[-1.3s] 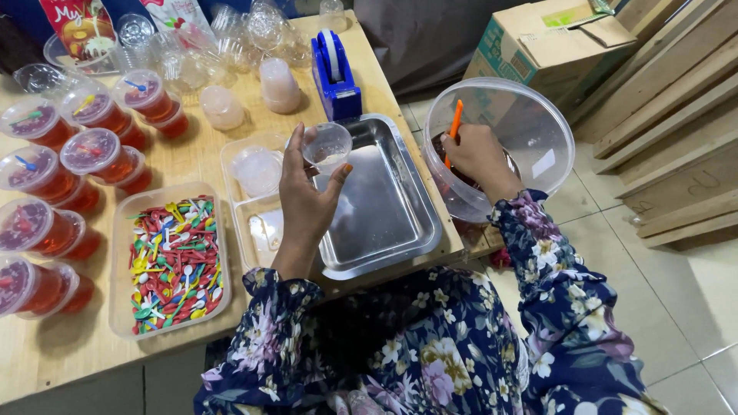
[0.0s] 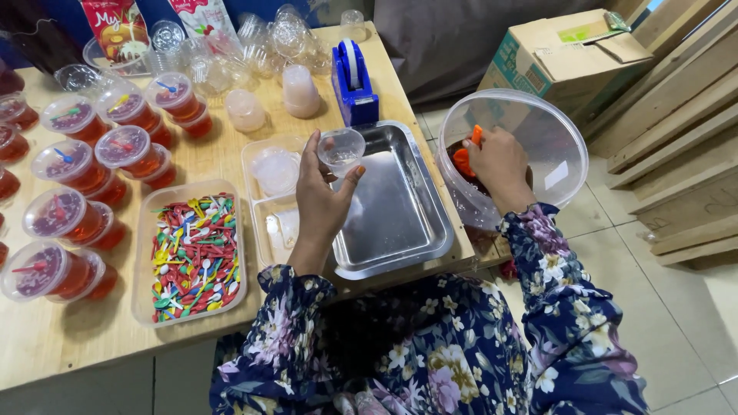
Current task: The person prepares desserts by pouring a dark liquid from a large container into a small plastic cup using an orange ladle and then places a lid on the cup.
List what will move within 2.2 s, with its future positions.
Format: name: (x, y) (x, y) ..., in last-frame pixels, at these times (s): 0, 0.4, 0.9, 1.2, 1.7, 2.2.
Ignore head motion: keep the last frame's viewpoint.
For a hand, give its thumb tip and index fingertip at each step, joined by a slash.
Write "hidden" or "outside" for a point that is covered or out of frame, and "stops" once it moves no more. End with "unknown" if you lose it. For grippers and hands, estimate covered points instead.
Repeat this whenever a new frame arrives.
right hand: (465, 146)/(477, 144) (455, 148)/(465, 157) (462, 152)/(474, 153) (458, 151)/(467, 159) (467, 139)/(471, 136) (455, 149)/(461, 153)

